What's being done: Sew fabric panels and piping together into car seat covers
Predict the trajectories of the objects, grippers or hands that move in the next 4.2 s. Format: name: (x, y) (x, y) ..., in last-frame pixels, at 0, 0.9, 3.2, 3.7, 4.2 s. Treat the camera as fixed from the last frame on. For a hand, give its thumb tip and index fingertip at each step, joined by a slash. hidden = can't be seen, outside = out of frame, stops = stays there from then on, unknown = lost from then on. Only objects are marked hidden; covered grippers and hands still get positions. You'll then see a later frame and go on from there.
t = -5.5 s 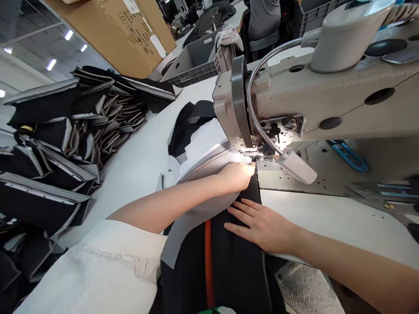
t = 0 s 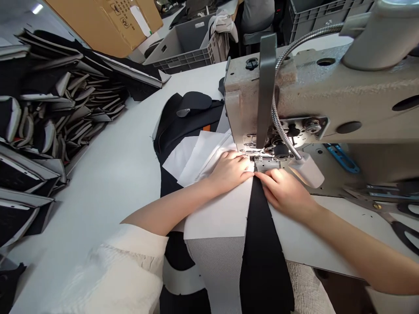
left hand: (252, 172)/(245, 171) (236, 183)/(249, 168) unknown
right hand: (267, 187)/(257, 177) (239, 231)/(228, 218) outside outside outside

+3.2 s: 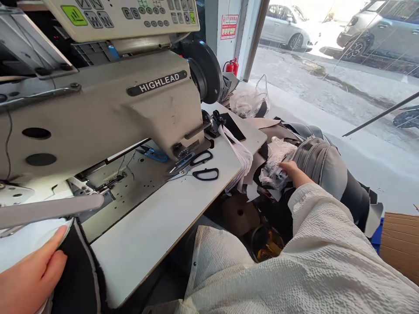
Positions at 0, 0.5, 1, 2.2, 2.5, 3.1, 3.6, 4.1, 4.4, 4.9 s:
white strip with black piping edge: (278, 169) (276, 165) (269, 167) (110, 273) (110, 276) (105, 292) (105, 293) (107, 298) outside hidden
right hand: (278, 162)/(281, 163) (277, 157)/(277, 159) (264, 172)/(266, 174) (113, 264)/(94, 245) (121, 282)/(92, 253) (86, 301)/(78, 260) (88, 301)/(81, 258) (108, 282)/(94, 260) (97, 289)/(54, 308) outside

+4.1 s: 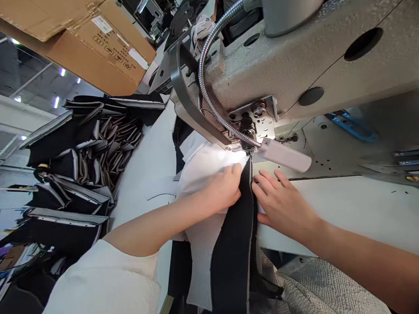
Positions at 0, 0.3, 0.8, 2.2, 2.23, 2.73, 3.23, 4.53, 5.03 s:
black and grey seat cover panels with orange stripe: (215, 205) (212, 208) (212, 204) (211, 199) (212, 201) (214, 199) (213, 199) (209, 188) (209, 187)
white strip with black piping edge: (255, 222) (256, 238) hidden hidden hidden hidden hidden hidden hidden
left hand: (232, 186)/(235, 171) (230, 181)/(239, 166) (229, 190)/(240, 164) (236, 187)/(245, 160) (234, 189)/(244, 161) (232, 186)/(244, 162) (232, 182)/(247, 164) (237, 170)/(245, 167) unknown
right hand: (256, 210)/(254, 190) (253, 212)/(237, 201) (246, 220)/(234, 207) (235, 242)/(225, 226) (233, 241)/(224, 225) (241, 242)/(232, 226) (239, 243)/(230, 225) (241, 209)/(232, 200) unknown

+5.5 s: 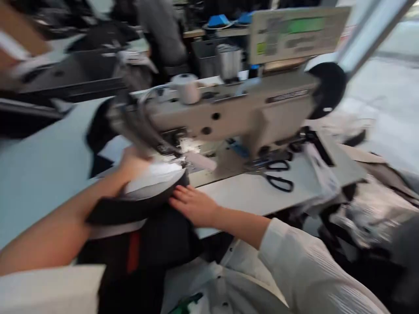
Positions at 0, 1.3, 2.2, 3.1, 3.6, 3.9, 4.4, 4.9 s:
left hand: (164, 152)/(160, 156) (162, 188)/(160, 194) (169, 190)/(171, 191) (169, 188)/(175, 187) (155, 171)/(141, 160) (148, 175)/(135, 183) (144, 172)/(135, 181) (167, 191)/(170, 183)
right hand: (179, 213)/(170, 204) (164, 240)/(160, 245) (179, 212)/(168, 207) (189, 205)/(171, 204) (190, 202)/(188, 199) (190, 212)/(184, 203) (189, 209)/(183, 203) (184, 206)/(171, 207)

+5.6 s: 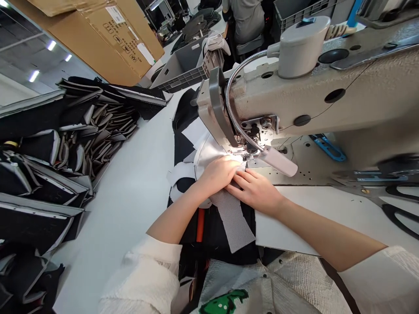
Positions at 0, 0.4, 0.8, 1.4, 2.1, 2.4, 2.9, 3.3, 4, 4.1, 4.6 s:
black and grey seat cover panels with orange stripe: (211, 183) (211, 184) (208, 181) (208, 174) (210, 178) (211, 178) (209, 177) (207, 171) (207, 170) (206, 170) (206, 164)
left hand: (235, 167)/(236, 174) (230, 174)/(238, 176) (235, 168)/(238, 170) (234, 164)/(233, 168) (232, 186)/(241, 174) (235, 175)/(239, 169) (237, 180)/(244, 175) (242, 177)/(247, 169) (238, 178)/(246, 174) (236, 183)/(248, 174) (241, 168)/(245, 165)
right hand: (238, 189)/(228, 184) (256, 199)/(241, 192) (254, 193)/(236, 185) (252, 187)/(242, 183) (253, 207)/(246, 194) (248, 211)/(242, 194) (246, 206)/(231, 202) (245, 205)/(232, 200) (230, 211)/(219, 201) (231, 210)/(221, 200) (232, 211)/(222, 203)

